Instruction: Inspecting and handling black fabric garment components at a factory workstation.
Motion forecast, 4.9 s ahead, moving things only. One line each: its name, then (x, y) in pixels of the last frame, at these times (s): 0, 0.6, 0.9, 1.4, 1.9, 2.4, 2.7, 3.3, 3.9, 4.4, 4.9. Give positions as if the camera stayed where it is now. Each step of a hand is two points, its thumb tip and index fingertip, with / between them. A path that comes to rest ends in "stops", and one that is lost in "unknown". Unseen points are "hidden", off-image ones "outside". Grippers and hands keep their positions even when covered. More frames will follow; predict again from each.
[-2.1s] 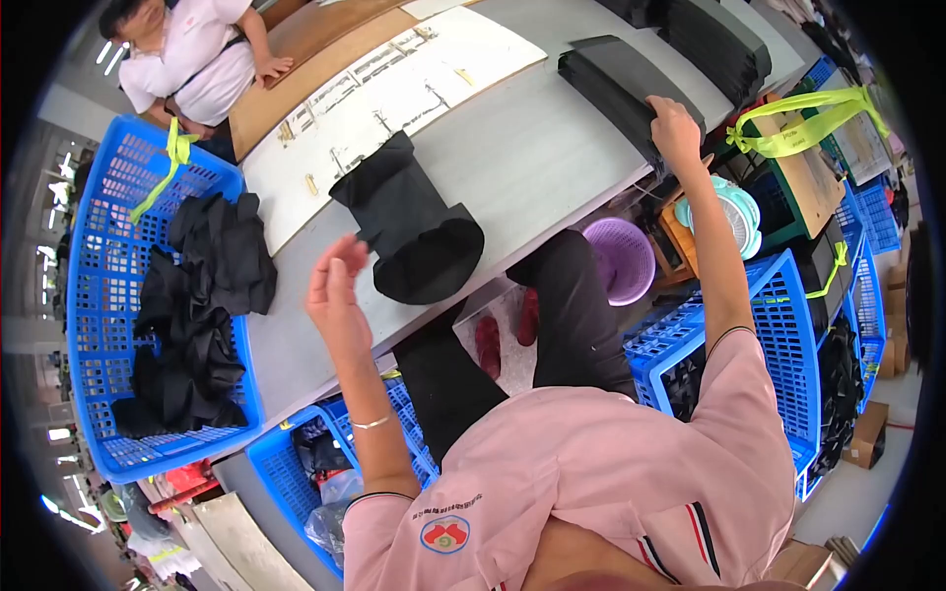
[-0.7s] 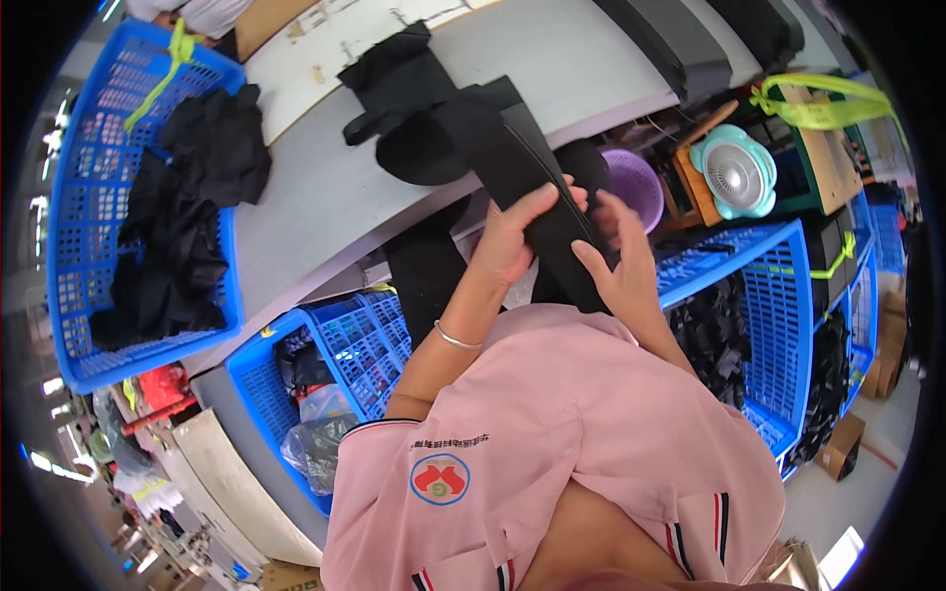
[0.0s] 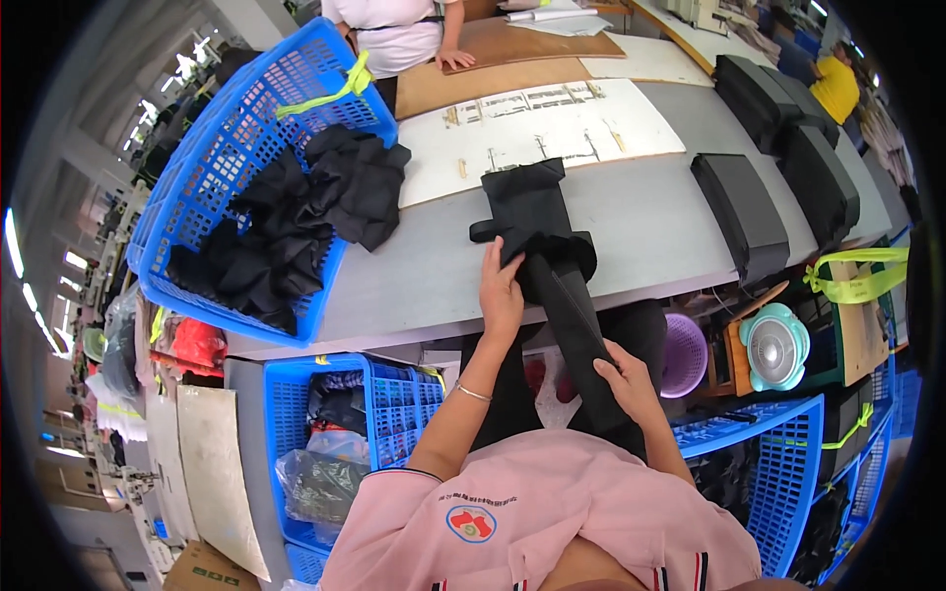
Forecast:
black fabric sleeve with loop: (532, 219) (550, 237) (570, 250) (577, 279) (606, 243) (607, 275) (610, 274) (599, 276) (560, 249) (578, 233) (565, 239)
stiff black insert sheet: (573, 332) (583, 312) hidden hidden hidden (601, 324) (605, 310) (591, 305) hidden hidden hidden
left hand: (510, 276)/(519, 257) (560, 293)/(579, 281) (580, 324)/(595, 322) (570, 338)/(606, 330) (568, 337)/(578, 291) (576, 303)/(588, 261) (583, 286)/(593, 254) (568, 305)/(575, 257) (519, 303)/(520, 283) (567, 330)/(565, 330) (523, 289)/(507, 280)
right hand: (598, 364)/(594, 341) (601, 355)/(589, 322) (599, 342)/(600, 328) (575, 316)/(567, 292) (617, 257)/(597, 250) (625, 250)/(601, 244) (627, 246)/(603, 240) (600, 249)/(582, 243) (559, 285)/(554, 276) (563, 299)/(557, 274) (548, 279)/(546, 263)

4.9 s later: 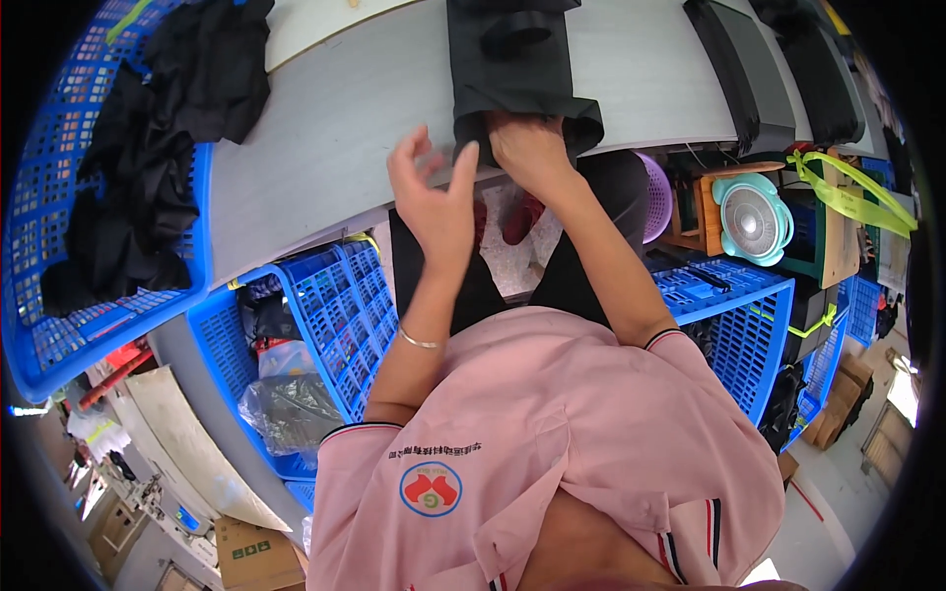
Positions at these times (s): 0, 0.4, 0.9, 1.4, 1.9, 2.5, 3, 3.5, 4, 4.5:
black fabric sleeve with loop: (514, 71) (504, 72) (495, 61) (494, 96) (502, 96) (547, 186) (564, 220) (679, 322) hidden hidden
left hand: (461, 148)/(436, 136) (452, 155)/(440, 146) (583, 161)/(583, 161) (518, 94)/(532, 62) (447, 118)/(378, 91) (483, 172)/(486, 154) (556, 227)/(545, 182) (571, 252)/(571, 218) (469, 222)/(471, 198) (229, 126)/(223, 102)
right hand: (491, 124)/(487, 102) (483, 136)/(488, 123) (482, 153)/(469, 122) (479, 169)/(479, 160) (495, 181)/(493, 170) (597, 203)/(593, 187) (597, 215)/(613, 199) (704, 340)/(703, 335) (685, 335)/(702, 334) (659, 216)/(666, 197)

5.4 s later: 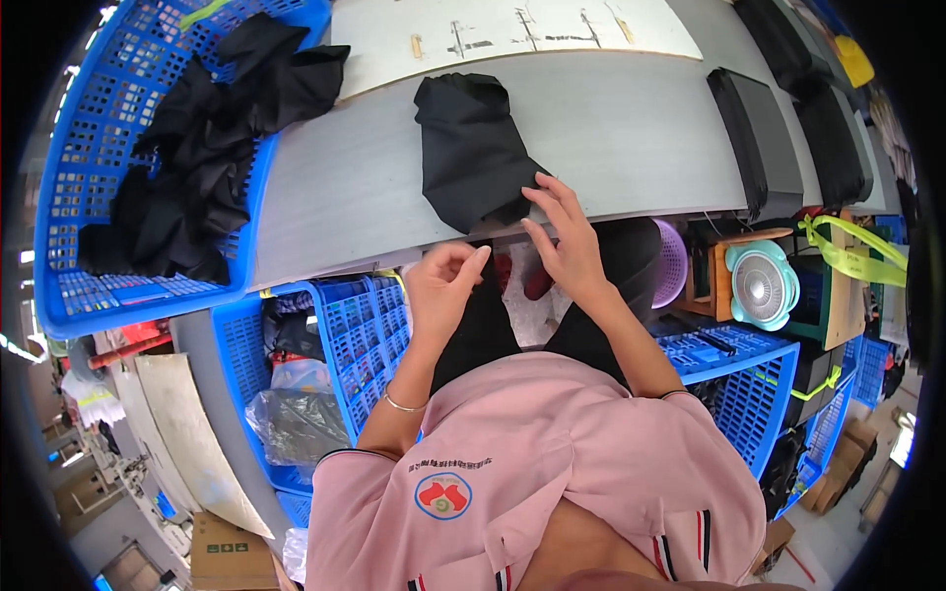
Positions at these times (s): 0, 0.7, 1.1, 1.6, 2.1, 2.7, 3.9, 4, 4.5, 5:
black fabric sleeve with loop: (473, 152) (510, 177) (596, 258) (600, 262) (650, 213) (511, 188) (618, 314) (588, 312) (445, 264) (442, 288)
left hand: (490, 257)/(482, 253) (564, 256)/(573, 239) (624, 372)/(633, 353) (551, 177)/(549, 181) (636, 328)/(644, 290) (466, 106)/(480, 104) (594, 286)/(619, 296) (612, 302)/(632, 306) (514, 192)/(497, 152) (438, 159)/(432, 142)
right hand: (528, 222)/(529, 189) (518, 223)/(515, 203) (546, 138)/(535, 118) (594, 199)/(573, 183) (607, 173)/(594, 152) (518, 283)/(516, 243) (528, 239)/(522, 240) (485, 291)/(484, 293) (549, 240)/(542, 237) (521, 248)/(519, 262)

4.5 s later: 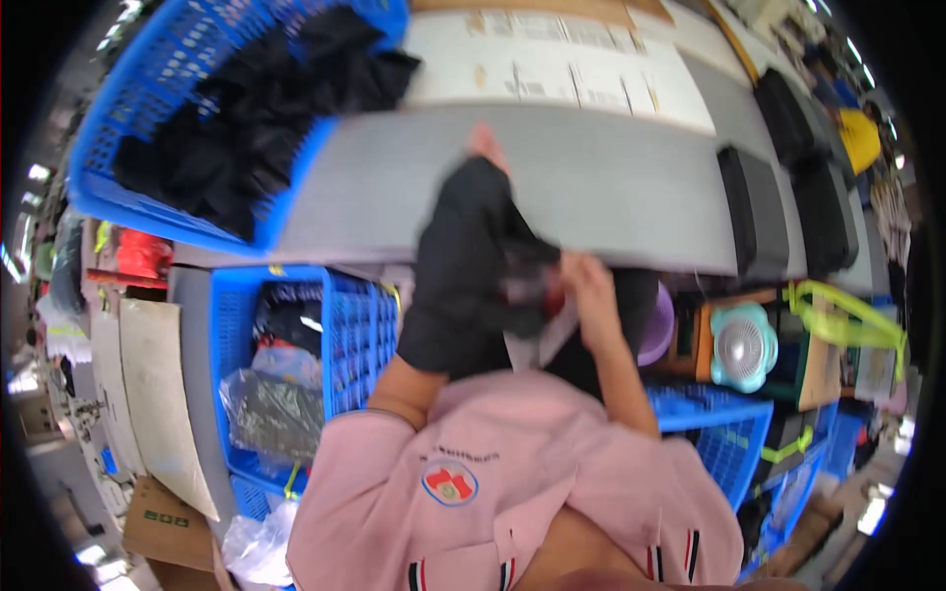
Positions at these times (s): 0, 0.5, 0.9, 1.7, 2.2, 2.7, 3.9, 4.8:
black fabric sleeve with loop: (470, 269) (465, 288) (520, 259) (497, 221) (551, 174) (583, 179) (557, 149) (554, 146)
stiff black insert sheet: hidden hidden hidden hidden hidden hidden (762, 202) (782, 205)
left hand: (551, 211)/(542, 177) (487, 175)/(481, 160) (545, 248)/(555, 225) (495, 222)/(499, 203) (486, 209)/(485, 196) (563, 185)/(581, 182) (493, 186)/(511, 160) (530, 221)/(515, 186)
right hand: (564, 266)/(557, 263) (551, 255)/(547, 268) (633, 178)/(615, 169) (609, 243)/(615, 234) (619, 223)/(614, 215) (607, 220)/(601, 196) (593, 205)/(600, 184) (761, 218)/(765, 226)

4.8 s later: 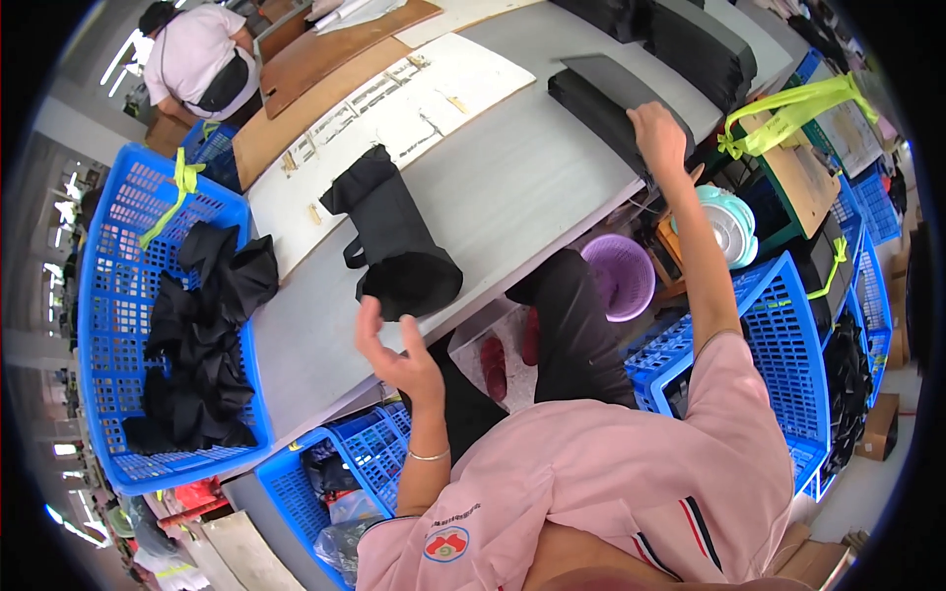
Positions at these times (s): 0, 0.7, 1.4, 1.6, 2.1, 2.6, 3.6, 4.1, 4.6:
black fabric sleeve with loop: (392, 232) (392, 232) (392, 232) (392, 232) (392, 232) (401, 221) (468, 253) (447, 263) (442, 259)
stiff black insert sheet: (624, 92) (502, 336) (435, 385) (449, 365) (493, 313) (439, 305) (484, 342) hidden hidden
left hand: (404, 320)/(372, 305) (469, 326)/(542, 272) (373, 333)/(389, 317) (407, 348)/(418, 333) (393, 360)/(389, 348) (404, 294)/(401, 268) (473, 335)/(464, 291) (477, 336)/(461, 290) (478, 337)/(473, 291)
right hand: (628, 114)/(638, 117) (555, 363)/(548, 357) (535, 373)/(526, 356) (570, 350)/(559, 334) (600, 313)/(584, 293) (503, 340)/(490, 302) (507, 263)/(489, 254) (503, 275)/(479, 267) (492, 268)/(477, 275)

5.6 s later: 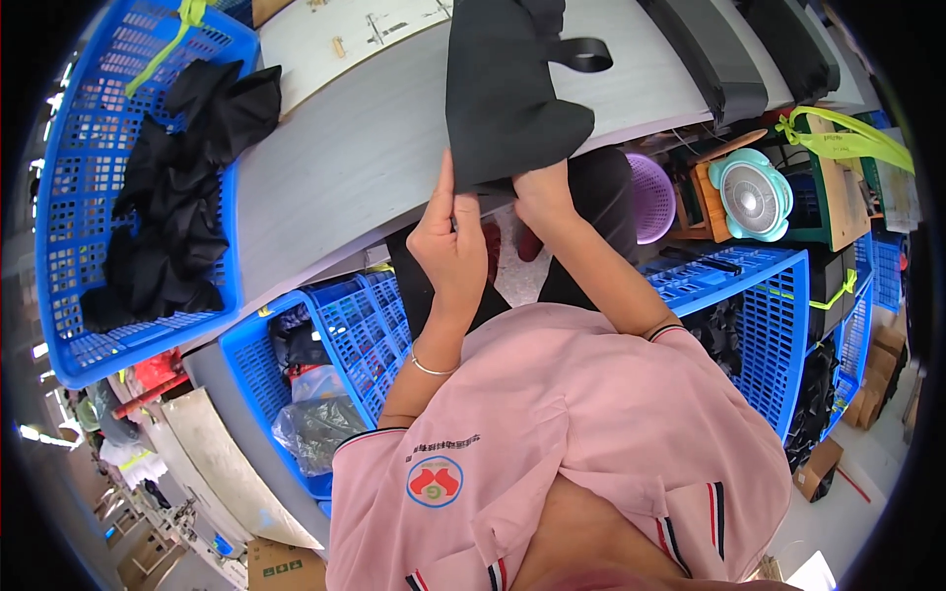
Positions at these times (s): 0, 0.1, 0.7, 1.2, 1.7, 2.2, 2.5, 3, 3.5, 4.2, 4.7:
black fabric sleeve with loop: (506, 92) (503, 90) (481, 82) (488, 84) (472, 77) (482, 90) (476, 141) (540, 205) (535, 210) (498, 239) (471, 241)
left hand: (464, 193)/(449, 154) (453, 193)/(446, 163) (498, 183)/(504, 179) (455, 155)/(441, 153) (494, 142)/(498, 106) (521, 161)/(522, 147) (447, 173)/(453, 157) (499, 241)/(495, 214) (513, 246)/(497, 217) (476, 256)/(478, 236) (469, 250)/(471, 229)
right hand: (497, 127)/(499, 115) (486, 134)/(486, 120) (460, 161)/(462, 132) (463, 146)/(479, 142) (464, 165)/(467, 155) (473, 171)/(484, 173) (475, 231)/(474, 229) (577, 189)/(557, 186) (580, 197)/(572, 176) (517, 160)/(523, 141) (499, 175)/(499, 160)

